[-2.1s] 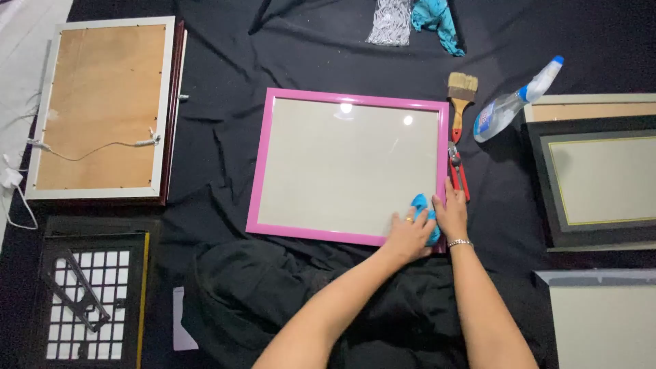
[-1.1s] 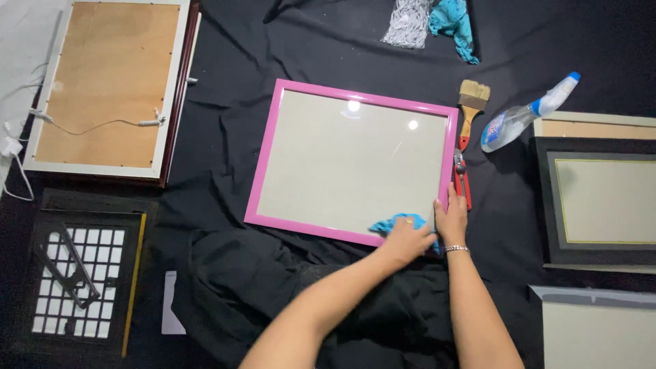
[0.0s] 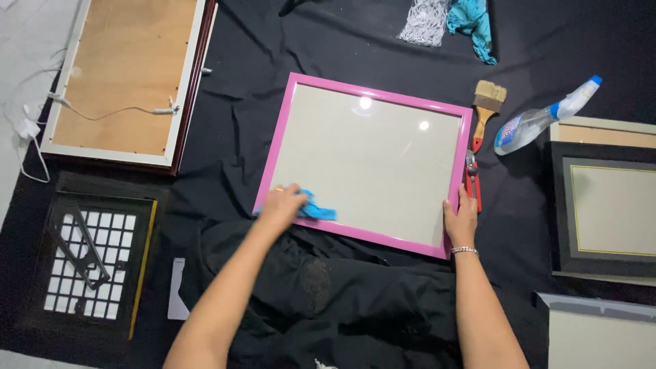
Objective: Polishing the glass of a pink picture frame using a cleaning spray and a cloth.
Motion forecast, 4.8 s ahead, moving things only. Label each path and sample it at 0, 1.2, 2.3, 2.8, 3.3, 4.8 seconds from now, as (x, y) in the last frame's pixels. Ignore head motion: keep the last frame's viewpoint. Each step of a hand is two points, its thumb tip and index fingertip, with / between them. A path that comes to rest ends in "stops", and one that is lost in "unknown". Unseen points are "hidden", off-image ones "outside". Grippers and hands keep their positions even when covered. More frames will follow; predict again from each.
blue polishing cloth: (308, 207) (332, 199) (381, 184) (322, 160) (410, 188) (294, 144)
left hand: (297, 202)/(302, 205) (322, 193)/(330, 192) (374, 186)/(378, 184) (322, 169)/(321, 163) (437, 208)/(438, 208) (309, 159)/(300, 151)

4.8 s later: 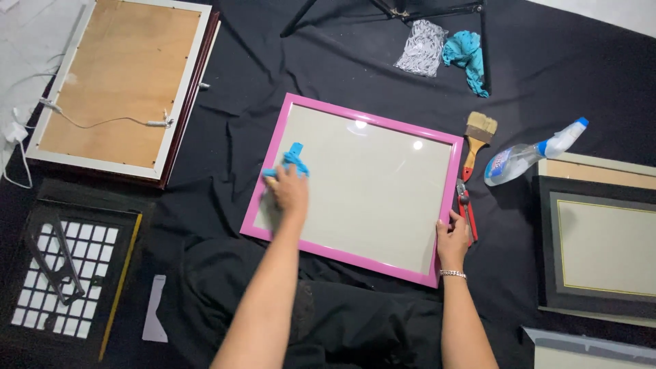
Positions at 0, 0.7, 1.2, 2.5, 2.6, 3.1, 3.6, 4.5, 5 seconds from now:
blue polishing cloth: (289, 163) (409, 198) (281, 159) (306, 155) (347, 164) (419, 178) (292, 137) (330, 135) (296, 115)
left hand: (303, 178)/(294, 171) (403, 205)/(408, 203) (289, 175)/(282, 166) (315, 168)/(313, 163) (353, 178)/(352, 172) (420, 193)/(421, 191) (297, 155)/(297, 142) (322, 145)/(321, 144) (295, 122)/(298, 118)

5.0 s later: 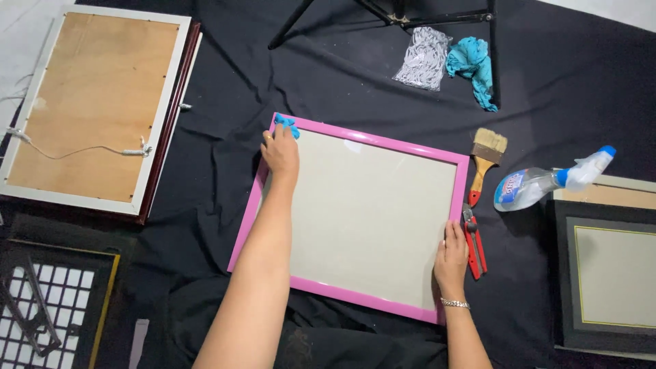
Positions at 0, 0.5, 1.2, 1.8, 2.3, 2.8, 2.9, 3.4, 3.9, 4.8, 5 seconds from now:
blue polishing cloth: (286, 126) (380, 162) (424, 244) (433, 225) (425, 184) (400, 279) (400, 253) (398, 172) (362, 278) (357, 222) (335, 272)
left hand: (285, 134)/(288, 130) (387, 164)/(392, 159) (431, 263)/(443, 256) (441, 235)/(445, 237) (445, 192)/(452, 189) (409, 297)/(416, 295) (406, 268)/(415, 268) (408, 173)/(415, 169) (365, 294)/(372, 292) (363, 238)/(366, 230) (342, 284)/(348, 281)
right hand: (443, 241)/(446, 220) (445, 241)/(449, 219) (464, 239)/(474, 218) (458, 242)/(462, 224) (457, 244)/(459, 225) (457, 244)/(458, 226) stops

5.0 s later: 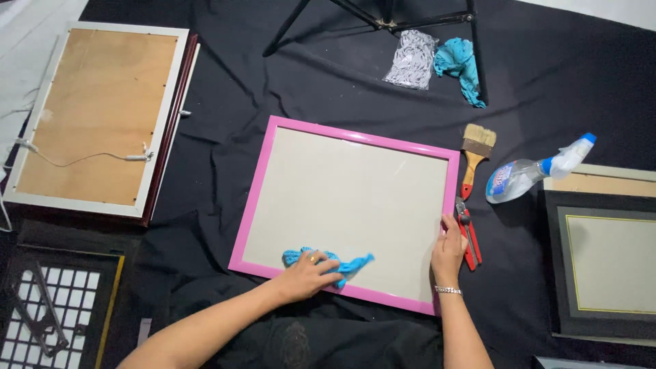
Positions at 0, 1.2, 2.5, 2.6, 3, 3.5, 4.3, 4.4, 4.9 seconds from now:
blue polishing cloth: (326, 263) (301, 256) (301, 234) (305, 202) (320, 136) (283, 247) (296, 162) (286, 198) (283, 190)
left hand: (333, 275)/(339, 272) (308, 270)/(313, 266) (288, 242)/(303, 234) (296, 211)/(311, 198) (310, 147)/(319, 134) (268, 263)/(284, 252) (287, 179)/(293, 166) (275, 216)/(282, 202) (275, 199)/(283, 186)

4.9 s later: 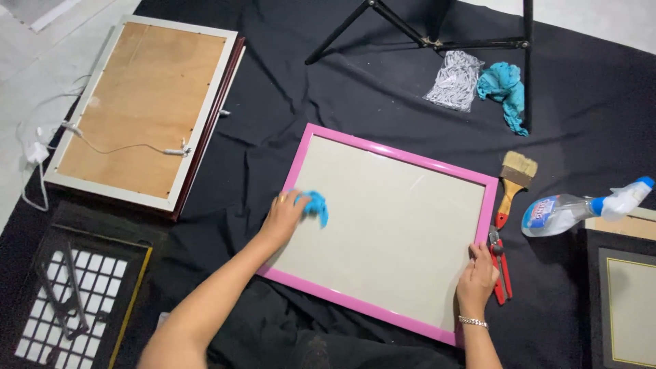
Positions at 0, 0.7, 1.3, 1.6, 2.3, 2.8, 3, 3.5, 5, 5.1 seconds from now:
blue polishing cloth: (314, 205) (319, 187) (369, 292) (451, 328) (494, 338) (520, 310) stops
clear spray bottle with blue nozzle: (579, 209) (579, 209) (579, 209) (579, 209) (579, 209) (582, 213) (576, 217) (466, 312) (572, 226) (575, 228)
left hand: (299, 211)/(308, 199) (302, 205)/(309, 189) (353, 292)/(363, 277) (446, 308)/(452, 299) (305, 243)/(304, 226) (292, 227)/(281, 215) (294, 228)/(280, 213) (300, 228)/(286, 212) (291, 222)/(277, 209) (292, 222)/(278, 210)
right hand: (471, 264)/(472, 245) (472, 258)/(468, 244) (473, 277)/(476, 257) (457, 287)/(448, 277) (493, 302)/(493, 294) (566, 212)/(614, 215) (578, 195)/(603, 203) (473, 251)/(481, 248) (573, 197)/(614, 203) (570, 213)/(608, 217)

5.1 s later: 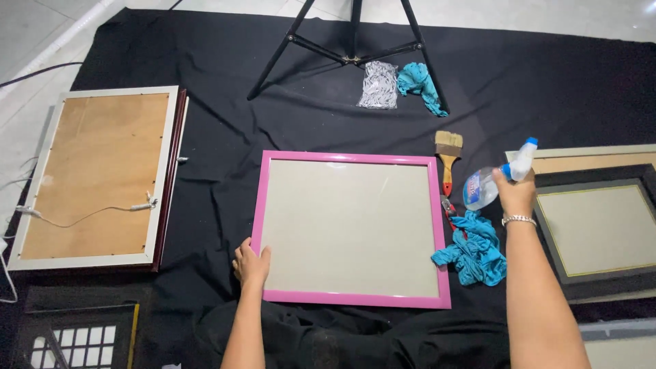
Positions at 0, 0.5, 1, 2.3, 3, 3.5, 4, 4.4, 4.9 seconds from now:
blue polishing cloth: (473, 250) (469, 245) (341, 232) (317, 237) (414, 259) (286, 260) (308, 282) (407, 277) (277, 259)
left hand: (267, 248)/(250, 241) (268, 248)/(251, 239) (268, 248)/(251, 239) (259, 249)/(254, 244) (260, 248)/(253, 243) (254, 245)/(253, 243) (258, 246)/(253, 243) (258, 245)/(253, 244) (253, 244)/(255, 247)
right hand: (491, 171)/(518, 166) (487, 237)/(488, 229) (354, 230)/(359, 207) (316, 251)/(318, 244) (425, 263)/(423, 251) (300, 267)/(294, 263) (331, 284)/(326, 283) (432, 283)/(421, 273) (287, 267)/(280, 265)

